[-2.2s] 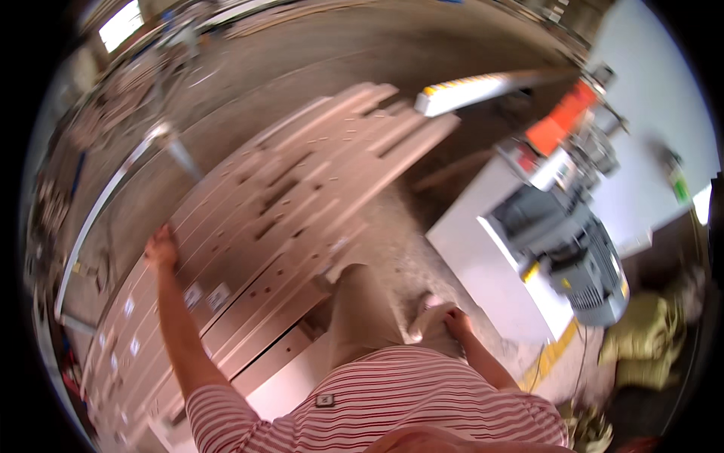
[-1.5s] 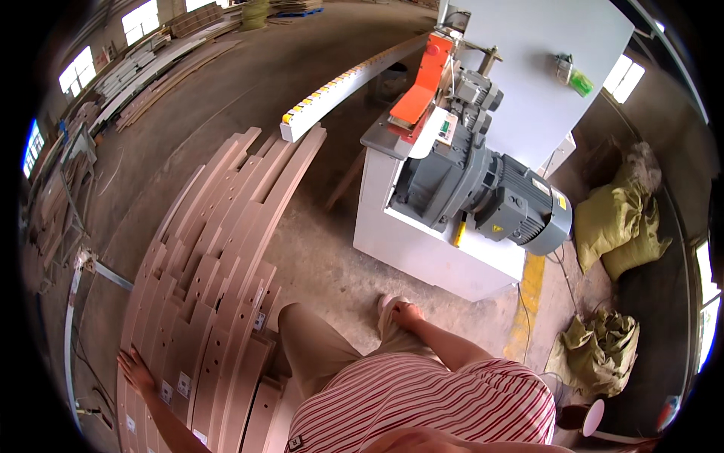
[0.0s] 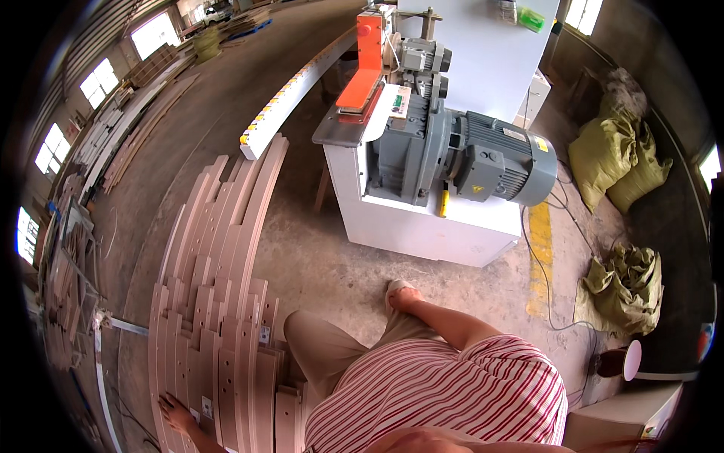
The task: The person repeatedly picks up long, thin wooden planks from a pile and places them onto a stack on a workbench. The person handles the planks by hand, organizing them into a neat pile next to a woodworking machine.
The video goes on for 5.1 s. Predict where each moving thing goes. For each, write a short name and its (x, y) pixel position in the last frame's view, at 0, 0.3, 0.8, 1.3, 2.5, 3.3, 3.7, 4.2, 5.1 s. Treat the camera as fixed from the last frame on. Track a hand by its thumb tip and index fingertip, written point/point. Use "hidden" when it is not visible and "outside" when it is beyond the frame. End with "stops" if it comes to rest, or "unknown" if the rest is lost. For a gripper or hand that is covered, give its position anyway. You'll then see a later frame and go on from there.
long wooden plank with white label: hidden hidden (366, 96) (366, 96) (353, 158) (279, 275) (199, 377) (172, 427) (223, 447)
left hand: (167, 397)/(158, 400) (168, 397)/(159, 400) (168, 398)/(159, 400) (169, 400)/(160, 402) (200, 352)/(191, 344) (249, 425)/(223, 403) (226, 441)/(192, 430) (186, 396)/(171, 397) (252, 421)/(226, 425)
right hand: (391, 298)/(390, 299) (390, 298)/(391, 297) (393, 300)/(390, 303) (362, 229)/(359, 234) (319, 225)/(316, 242) (322, 210)/(315, 214) (244, 337)/(243, 341) (373, 281)/(373, 285) (395, 291)/(396, 289)

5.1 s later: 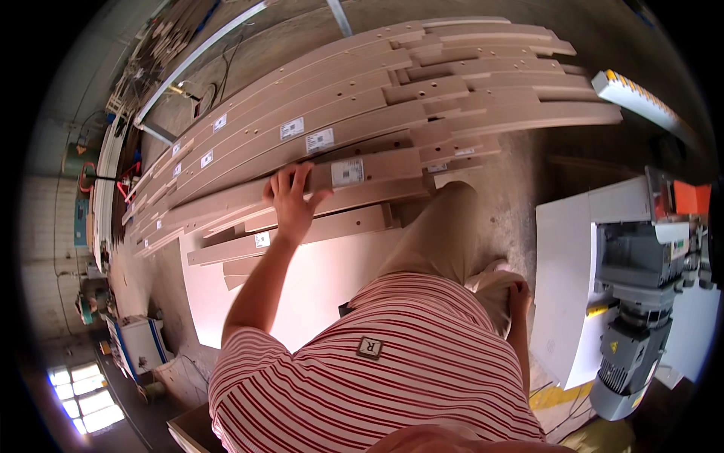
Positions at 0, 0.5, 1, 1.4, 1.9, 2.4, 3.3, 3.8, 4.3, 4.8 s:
long wooden plank with white label: (288, 187) (309, 233) (307, 237) (323, 230) stops
long wooden plank with white label: hidden hidden hidden hidden hidden hidden hidden (682, 216) (670, 206) (658, 205)
left hand: (332, 191)/(311, 166) (342, 232)/(328, 211) (335, 237)/(331, 211) (336, 235)/(329, 209) (333, 237)/(329, 208) (338, 246)/(336, 215) (336, 241)/(333, 214) (331, 232)/(330, 207) (336, 225)/(333, 202) (375, 231)/(379, 209)
right hand: (513, 284)/(514, 283) (514, 286)/(515, 285) (511, 285)/(512, 283) (508, 281)/(510, 279) (508, 285)/(510, 284) (503, 285)/(506, 287) (503, 278)/(505, 277) (512, 266)/(509, 269) (654, 223)/(646, 220) (630, 207)/(624, 212)

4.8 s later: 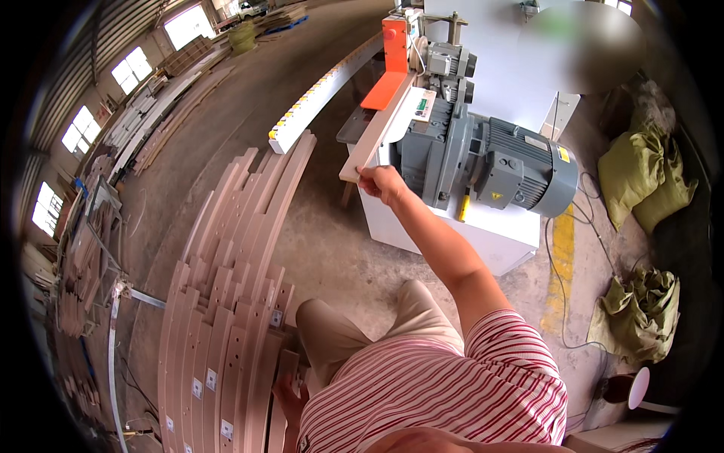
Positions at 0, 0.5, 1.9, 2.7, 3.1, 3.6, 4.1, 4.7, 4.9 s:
long wooden plank with white label: (379, 127) (361, 154) (270, 432) (272, 432) (271, 421) stops
left hand: (302, 387)/(286, 375) (294, 324)/(284, 309) (295, 446)/(263, 441) (298, 421)/(272, 415) (295, 411)/(270, 405) stops
right hand: (356, 168)/(360, 176) (337, 223)/(336, 228) (308, 325)/(307, 328) (379, 294)/(378, 298) (394, 296)/(395, 298) (407, 302)/(408, 284) stops

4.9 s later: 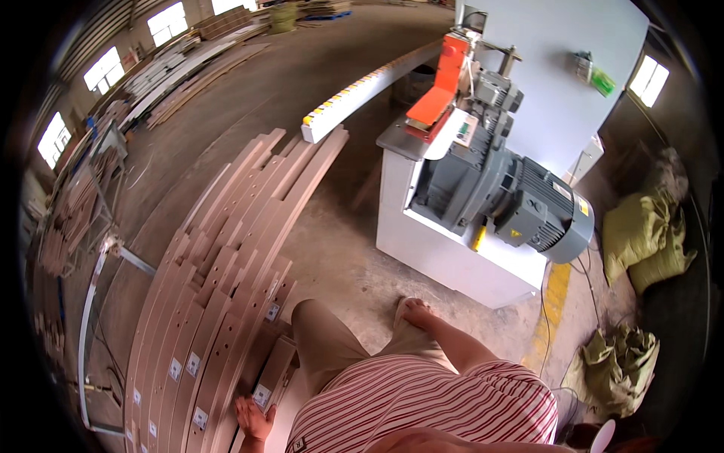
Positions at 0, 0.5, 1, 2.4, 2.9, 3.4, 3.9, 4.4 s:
long wooden plank with white label: hidden hidden hidden (412, 143) (412, 143) (397, 176) (309, 292) (259, 419)
left hand: (274, 410)/(249, 397) (275, 407)/(253, 396) (277, 407)/(255, 396) (276, 405)/(254, 395) (273, 409)/(252, 400) (266, 382)/(259, 370) (274, 387)/(254, 362) (241, 435)/(208, 429)
right hand: (402, 316)/(406, 302) (404, 316)/(407, 302) (403, 315)/(407, 299) (405, 317)/(407, 299) (398, 257)/(393, 261) (387, 195)/(385, 206) (295, 327)/(287, 324) (297, 326)/(292, 331)

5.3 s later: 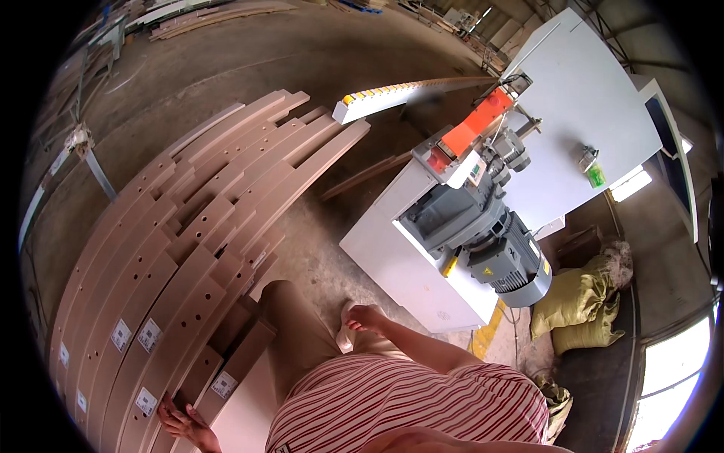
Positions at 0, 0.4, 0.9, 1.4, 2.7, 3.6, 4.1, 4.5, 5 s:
right hand: (347, 314)/(345, 317) (283, 318)/(283, 313) (256, 331)/(260, 326) (258, 334)/(261, 333) (346, 291)/(347, 290) (357, 312)/(357, 310) (355, 312)/(355, 310) (359, 312)/(358, 310) (380, 256)/(376, 260)

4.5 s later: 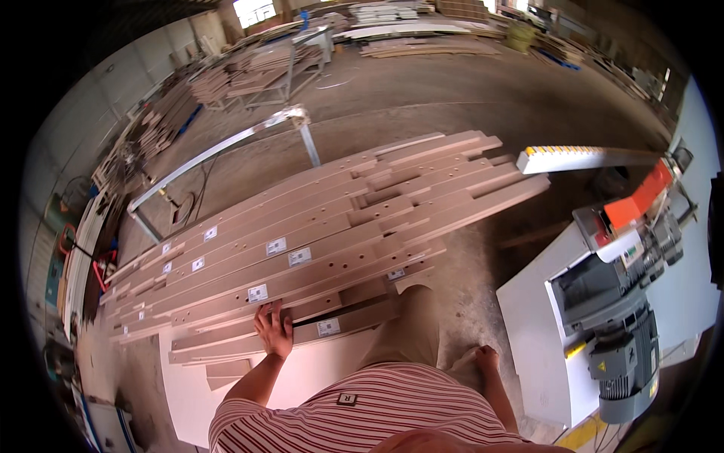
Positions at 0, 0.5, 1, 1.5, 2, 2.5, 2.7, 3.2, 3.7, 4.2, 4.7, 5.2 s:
shorter wooden plank with white label: hidden (614, 226) (587, 236) (584, 252) (468, 277) (306, 344) (254, 390) (237, 419) (243, 372) (304, 351) (307, 355) (304, 308)
left hand: (286, 320)/(278, 302) (287, 322)/(279, 304) (282, 317)/(273, 302) (367, 312)/(369, 290) (336, 330)/(339, 299) (277, 347)/(258, 324) (293, 343)/(276, 322) (270, 410)/(252, 425) (254, 359)/(261, 360) (330, 344)/(332, 346) (278, 361)/(284, 358) (300, 323)/(283, 306)
right hand: (477, 351)/(478, 350) (519, 306)/(514, 308) (582, 247)/(571, 240) (535, 265)/(526, 268) (465, 283)/(459, 278) (412, 305)/(405, 305) (427, 315)/(422, 313) (449, 320)/(445, 321) (460, 320)/(455, 321) (403, 329)/(402, 327) (387, 332)/(387, 327) (440, 311)/(437, 307)

